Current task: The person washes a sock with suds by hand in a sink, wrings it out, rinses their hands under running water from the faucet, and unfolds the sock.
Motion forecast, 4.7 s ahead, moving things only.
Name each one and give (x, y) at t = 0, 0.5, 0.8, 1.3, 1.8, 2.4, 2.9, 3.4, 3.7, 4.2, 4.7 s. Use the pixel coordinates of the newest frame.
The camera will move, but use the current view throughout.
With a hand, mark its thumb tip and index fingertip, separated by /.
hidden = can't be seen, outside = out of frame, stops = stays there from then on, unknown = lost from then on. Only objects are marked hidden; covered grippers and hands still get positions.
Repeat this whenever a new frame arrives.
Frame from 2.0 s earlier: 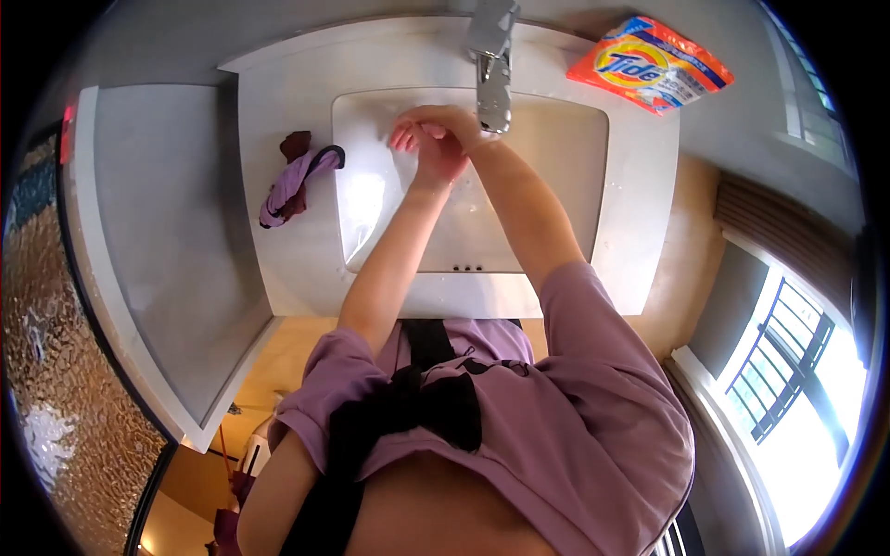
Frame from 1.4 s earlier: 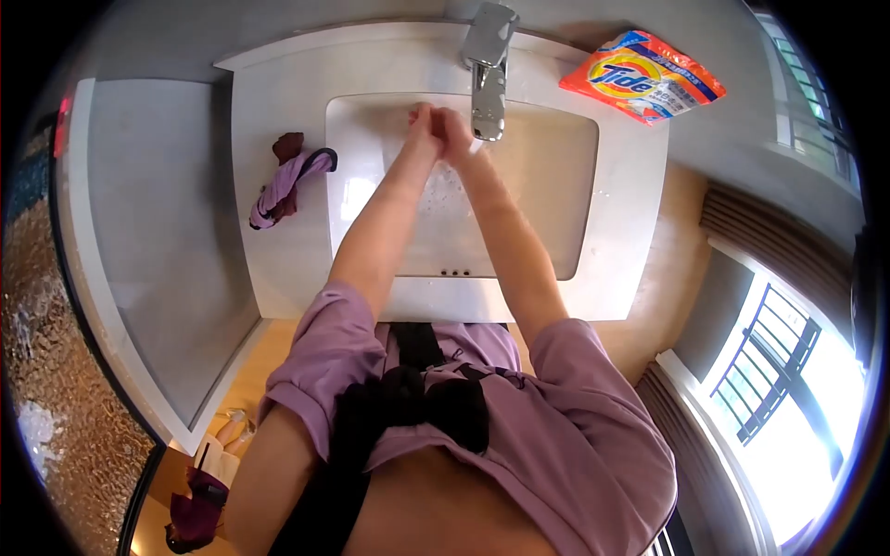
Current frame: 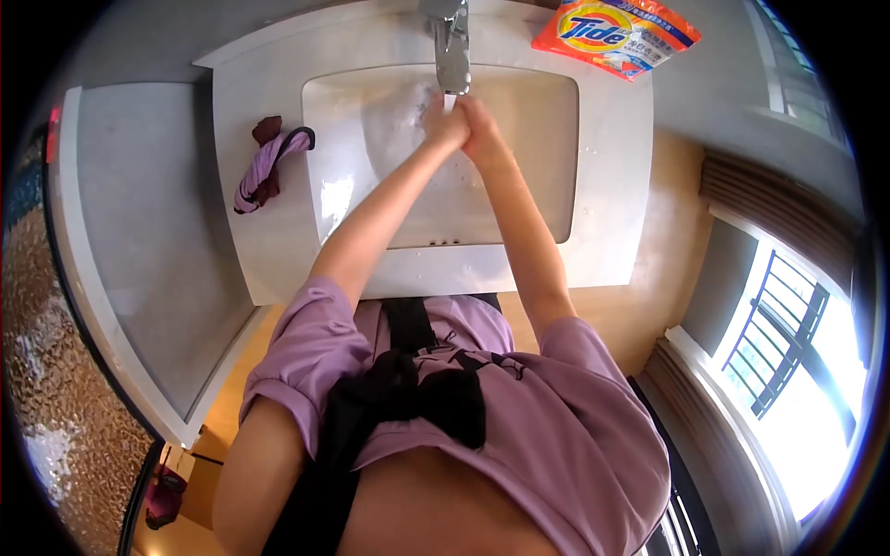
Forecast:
left hand: (462, 95)/(459, 102) (472, 125)/(478, 106) (456, 119)/(460, 110) (438, 84)/(443, 88) (469, 118)/(469, 112) (458, 85)/(466, 92) (450, 92)/(462, 96) (453, 76)/(473, 83) (447, 100)/(462, 111) (399, 129)/(431, 130) (375, 171)/(384, 165)
right hand: (453, 93)/(441, 93) (450, 105)/(454, 103) (451, 93)/(444, 93) (445, 104)/(429, 94) (454, 87)/(447, 93) (463, 91)/(437, 95) (458, 89)/(435, 98) (448, 111)/(444, 106) (507, 43)/(508, 33) (521, 68)/(515, 50) (446, 133)/(438, 120)

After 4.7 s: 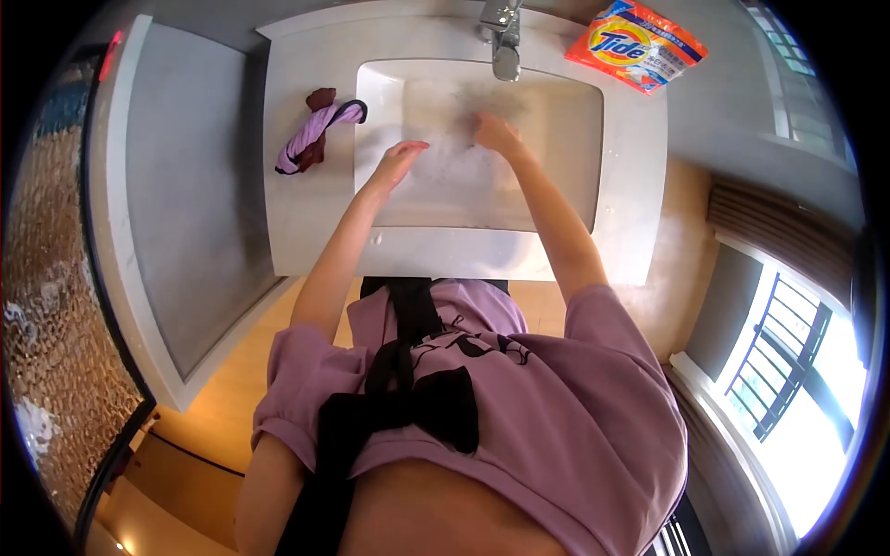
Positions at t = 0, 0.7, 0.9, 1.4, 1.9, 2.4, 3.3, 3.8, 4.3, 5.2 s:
purple sock with black trim: (313, 132) (313, 132) (313, 132) (313, 132) (313, 132) (313, 132) (313, 132) (313, 132) (313, 132) (325, 119)
chrome faucet handle: (501, 13) (501, 13) (501, 13) (509, 15) (508, 8) (504, 14) (501, 7) (495, 9) (485, 25) (485, 25)
left hand: (421, 149)/(428, 147) (408, 169)/(418, 171) (418, 136)/(432, 136) (488, 2)/(497, 7) (486, 5)/(485, 10) (488, 25)/(482, 24) (490, 23)/(486, 21) (459, 57)/(465, 54) (435, 85)/(443, 82) (320, 131)/(315, 113)
right hand: (484, 128)/(476, 117) (480, 111)/(483, 117) (492, 99)/(486, 102) (503, 84)/(493, 93) (482, 77)/(481, 91) (501, 81)/(492, 74) (574, 12)/(546, 2) (509, 1)/outside (535, 83)/(513, 65) (413, 133)/(417, 111)

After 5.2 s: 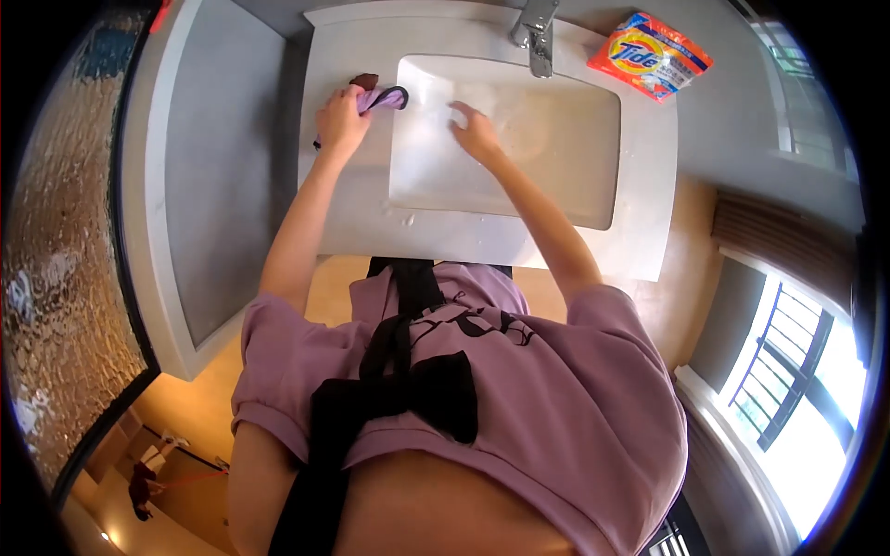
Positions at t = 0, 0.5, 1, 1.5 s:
purple sock with black trim: (366, 103) (408, 105) (508, 110) (529, 120)
left hand: (364, 110)/(361, 92) (401, 92)/(398, 72) (484, 90)/(484, 82) (470, 94)/(475, 81)
right hand: (450, 122)/(454, 102) (409, 81)/(427, 64) (512, 104)/(523, 98) (547, 119)/(548, 111)

